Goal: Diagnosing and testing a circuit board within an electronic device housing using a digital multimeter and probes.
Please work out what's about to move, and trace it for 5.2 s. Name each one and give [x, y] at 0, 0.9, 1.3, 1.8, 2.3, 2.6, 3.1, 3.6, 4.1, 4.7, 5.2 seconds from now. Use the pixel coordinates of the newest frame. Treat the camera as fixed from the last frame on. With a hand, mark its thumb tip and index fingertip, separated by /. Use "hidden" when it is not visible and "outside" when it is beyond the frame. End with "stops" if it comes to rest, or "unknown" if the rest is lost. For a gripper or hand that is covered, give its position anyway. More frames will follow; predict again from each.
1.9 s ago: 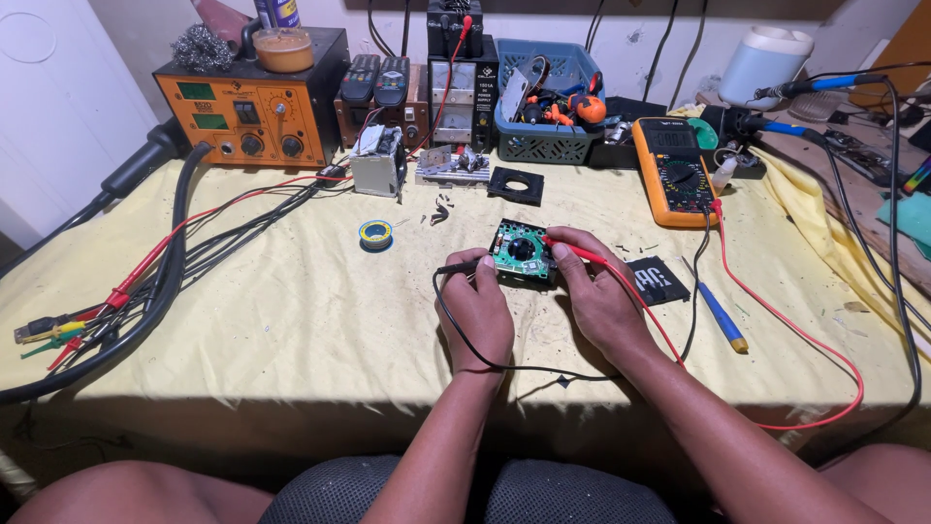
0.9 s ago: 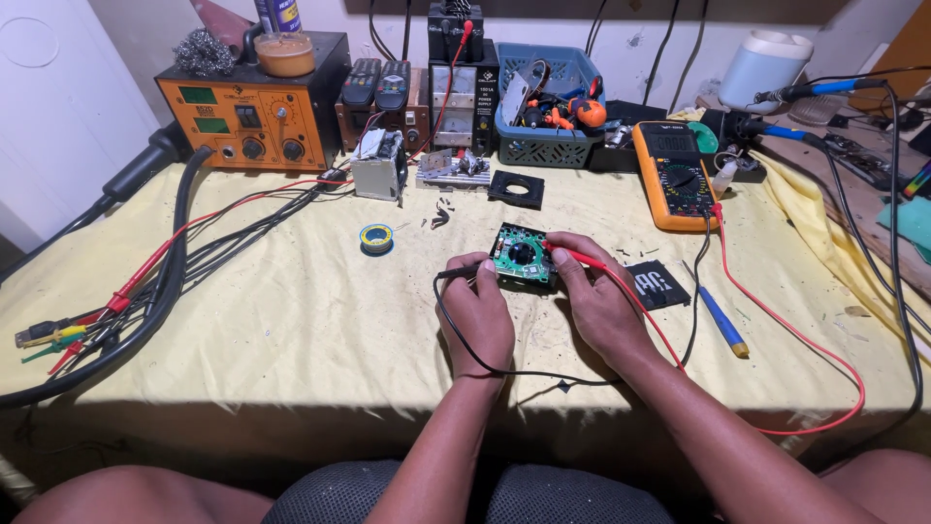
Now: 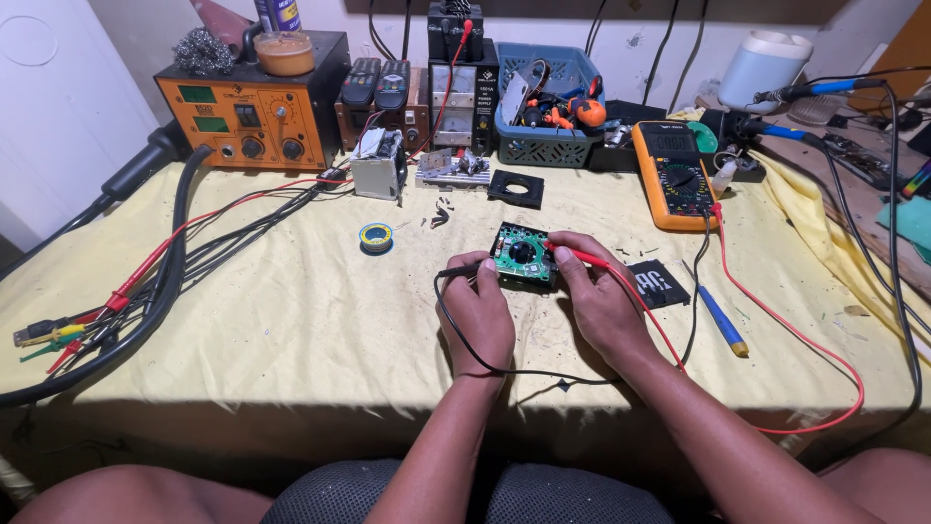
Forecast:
right hand: [561, 242]/[548, 230] [571, 236]/[561, 216] [574, 235]/[562, 217] [568, 237]/[558, 219] [570, 238]/[560, 220] [571, 238]/[560, 218] [558, 244]/[549, 224] [545, 258]/[533, 236] [542, 260]/[531, 238] [545, 253]/[534, 229] [571, 237]/[559, 220]

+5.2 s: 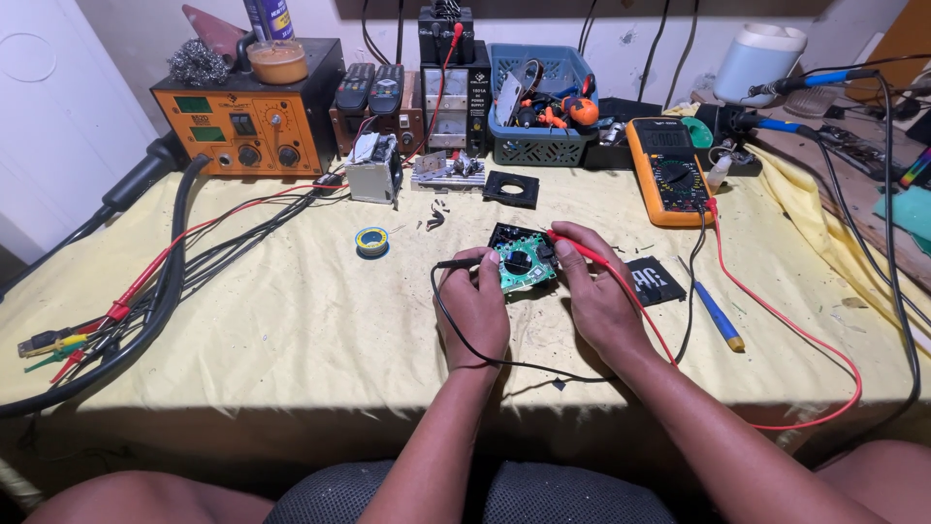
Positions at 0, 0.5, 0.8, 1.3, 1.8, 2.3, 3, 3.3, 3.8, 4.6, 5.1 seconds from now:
red multimeter probe: [579, 247] [606, 254] [604, 260] [607, 261] [612, 258] [610, 258] [611, 256] [605, 253] [578, 236] [562, 232] [562, 232]
black multimeter probe: [463, 262] [463, 263] [463, 263] [463, 264] [516, 270] stops
left hand: [491, 258]/[493, 257] [490, 259]/[495, 259] [491, 259]/[494, 259] [489, 249]/[488, 251] [540, 268]/[535, 258] stops
right hand: [563, 237]/[551, 220] [596, 239]/[578, 250] [577, 246]/[572, 252] [586, 244]/[576, 251] [590, 240]/[580, 252] [591, 240]/[582, 251] [593, 237]/[585, 247] [585, 234]/[577, 240] [562, 225]/[560, 225] [548, 228]/[547, 233] [546, 229]/[543, 234]

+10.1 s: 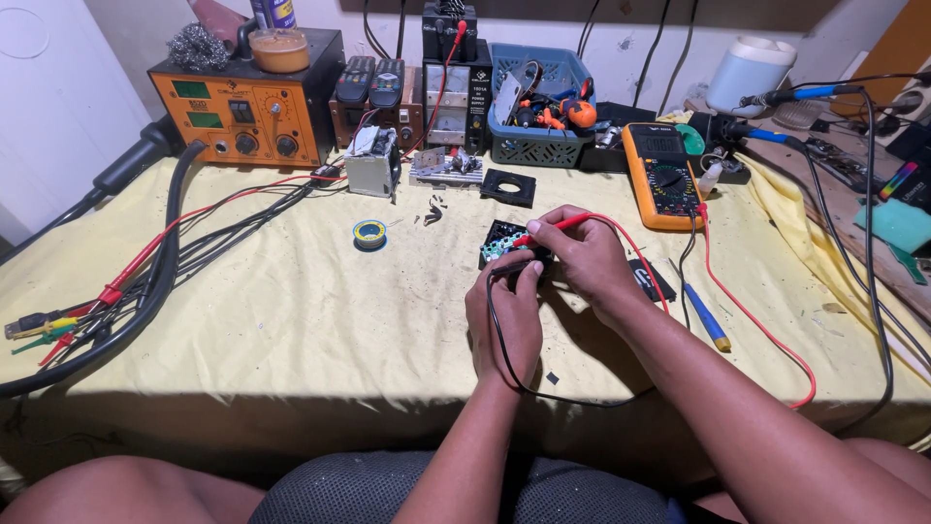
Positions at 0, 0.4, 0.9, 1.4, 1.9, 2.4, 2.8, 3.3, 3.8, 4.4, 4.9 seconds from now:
red multimeter probe: [548, 230] [549, 231] [549, 228] [550, 228] [550, 229] [550, 229] [549, 227] [518, 195] [512, 197] stops
right hand: [529, 229]/[527, 233] [533, 230]/[531, 234] [531, 227]/[528, 231] [530, 226]/[527, 231] [532, 228]/[529, 233] [531, 228]/[529, 233] [533, 220]/[529, 227] [504, 185]/[511, 213] [498, 187]/[507, 214] stops

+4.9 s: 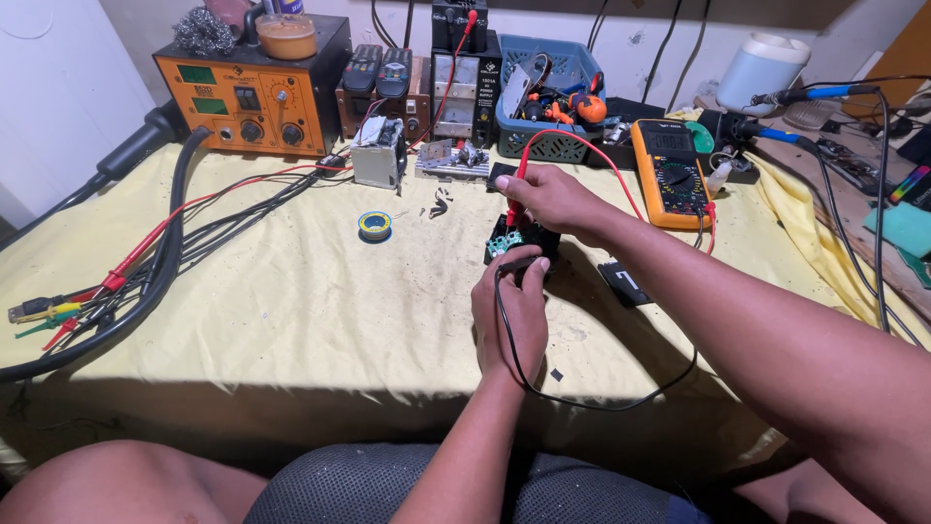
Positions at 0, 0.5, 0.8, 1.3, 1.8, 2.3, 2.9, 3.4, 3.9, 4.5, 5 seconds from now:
red multimeter probe: [518, 191] [517, 190] [518, 188] [542, 173] [613, 222] [620, 258] [616, 249] [608, 242] [605, 243] stops
right hand: [502, 180]/[509, 205] [502, 181]/[509, 205] [503, 180]/[510, 205] [534, 153]/[531, 184] [598, 212]/[587, 209] [593, 240]/[578, 230] [596, 234]/[584, 219] [594, 233]/[589, 214] [597, 231]/[585, 217] [593, 236]/[579, 224] [590, 238]/[577, 225]

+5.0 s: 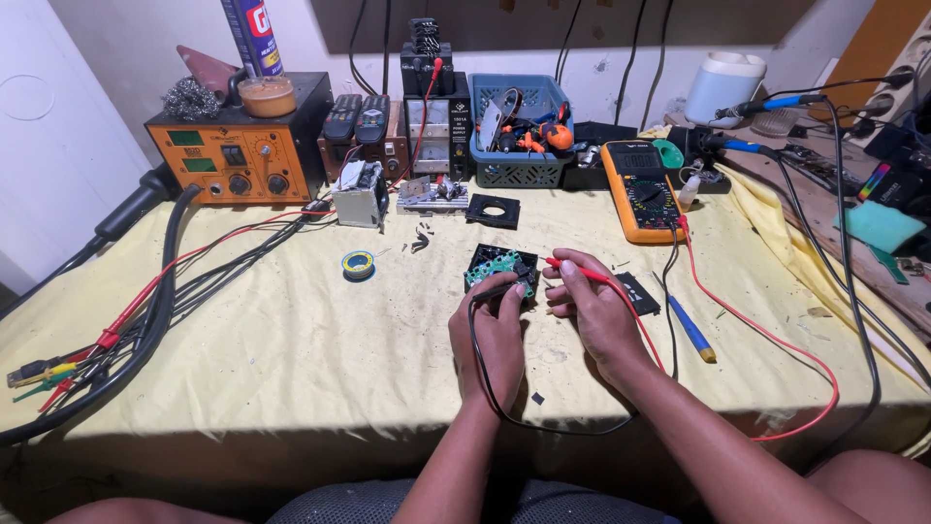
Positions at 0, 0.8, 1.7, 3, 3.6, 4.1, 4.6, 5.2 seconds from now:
black multimeter probe: [493, 293] [492, 291] [457, 293] [452, 292] stops
left hand: [522, 287]/[523, 278] [516, 282]/[518, 274] [478, 272]/[482, 273] [473, 271]/[476, 273] stops
right hand: [564, 262]/[552, 251] [526, 274]/[530, 255] [536, 272]/[537, 255] stops

